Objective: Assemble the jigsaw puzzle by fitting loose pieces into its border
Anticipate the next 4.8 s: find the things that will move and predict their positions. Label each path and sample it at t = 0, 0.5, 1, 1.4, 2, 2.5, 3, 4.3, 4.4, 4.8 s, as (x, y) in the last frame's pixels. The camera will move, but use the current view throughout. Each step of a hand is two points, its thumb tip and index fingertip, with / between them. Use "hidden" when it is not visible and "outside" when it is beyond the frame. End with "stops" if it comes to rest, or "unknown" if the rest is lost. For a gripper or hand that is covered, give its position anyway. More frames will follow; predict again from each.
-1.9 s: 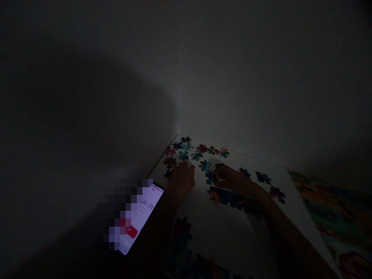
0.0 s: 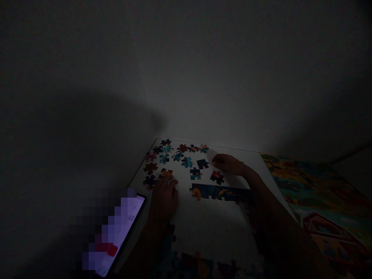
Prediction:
red and orange patterned puzzle piece: (217, 177) (216, 176) (215, 167) stops
right hand: (215, 164)/(212, 163) (218, 182)/(211, 172) (215, 172)/(213, 166) (221, 161)/(216, 159) (251, 161)/(244, 159) (250, 165)/(244, 162) (246, 167)/(240, 162) (250, 165)/(244, 160) (246, 167)/(241, 160) (239, 169)/(238, 162)

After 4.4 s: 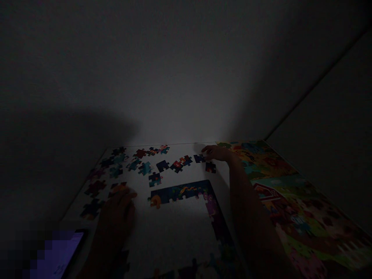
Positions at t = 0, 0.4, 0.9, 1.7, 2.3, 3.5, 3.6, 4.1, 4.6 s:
dark blue edge puzzle piece: (199, 159) (199, 159) (191, 155) (147, 188) (143, 201) stops
left hand: (131, 203)/(136, 194) (130, 202)/(137, 195) (130, 203)/(137, 194) (132, 203)/(137, 193) (141, 207)/(143, 193) (143, 207)/(148, 197) (142, 208)/(149, 198) (142, 207)/(150, 197) (138, 205)/(149, 196)
right hand: (206, 159)/(202, 153) (200, 163)/(200, 156) (194, 155)/(194, 151) (149, 185)/(150, 182) (145, 198)/(144, 196) (159, 199)/(156, 194) (159, 199)/(156, 194) (160, 199)/(156, 195) (184, 154)/(182, 153)

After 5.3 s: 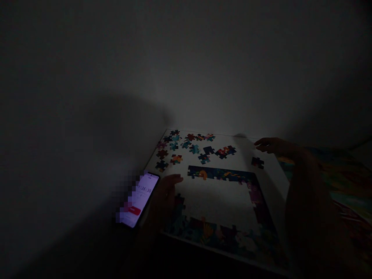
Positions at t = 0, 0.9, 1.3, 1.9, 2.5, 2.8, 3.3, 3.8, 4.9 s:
dark blue corner puzzle piece: (209, 150) (209, 150) (209, 150) (209, 150) (208, 150) (210, 149) (202, 146) (181, 167) (183, 169)
left hand: (171, 187)/(181, 181) (183, 220)/(186, 201) (180, 217)/(185, 201) (182, 218)/(186, 201) (182, 218)/(187, 201) (183, 218)/(186, 201) (182, 216)/(184, 200) stops
right hand: (255, 147)/(252, 146) (269, 158)/(261, 154) (261, 156)/(256, 154) (240, 153)/(235, 150) (210, 154)/(205, 147) (210, 154)/(208, 147) (204, 148)/(201, 142) (183, 166)/(175, 161) (185, 167)/(177, 164)

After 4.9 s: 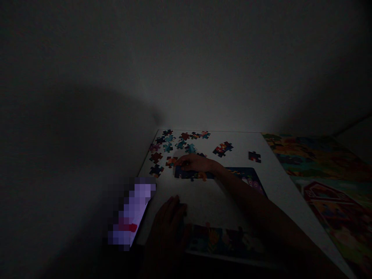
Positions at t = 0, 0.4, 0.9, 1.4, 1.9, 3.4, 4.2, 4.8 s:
left hand: (183, 222)/(185, 207) (184, 222)/(185, 206) (183, 222)/(185, 206) (184, 222)/(185, 206) (183, 222)/(185, 207) (170, 208)/(170, 199) (174, 189)/(177, 178) (172, 191)/(177, 178)
right hand: (183, 170)/(173, 167) (183, 170)/(174, 167) (183, 170)/(174, 167) (185, 171)/(175, 168) (187, 171)/(177, 171) (252, 145)/(247, 143) (251, 153)/(252, 148) (253, 159)/(260, 155)

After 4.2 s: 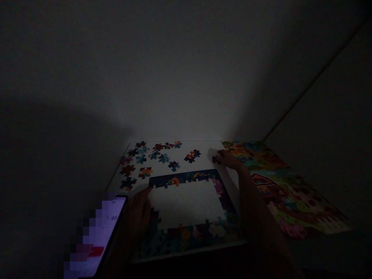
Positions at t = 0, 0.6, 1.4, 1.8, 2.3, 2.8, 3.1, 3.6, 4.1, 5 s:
navy puzzle piece with pink and orange patch: (217, 160) (218, 159) (206, 155) (192, 159) (186, 166) (186, 167) (188, 164) (156, 189) (156, 192) (153, 196)
right hand: (216, 158)/(217, 154) (218, 163)/(222, 159) (209, 158)/(212, 153) (197, 160)/(197, 156) (191, 165)/(190, 162) (190, 167)/(190, 163) (195, 165)/(194, 162) (165, 188)/(165, 183) (166, 188)/(162, 186) (162, 199)/(155, 194)

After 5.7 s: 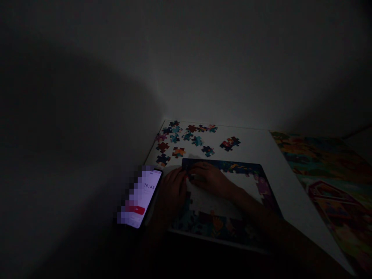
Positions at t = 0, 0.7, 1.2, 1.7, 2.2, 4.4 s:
right hand: (192, 180)/(186, 175) (191, 181)/(186, 176) (192, 181)/(186, 173) (191, 179)/(186, 172) (190, 178)/(186, 168) (225, 146)/(224, 139)

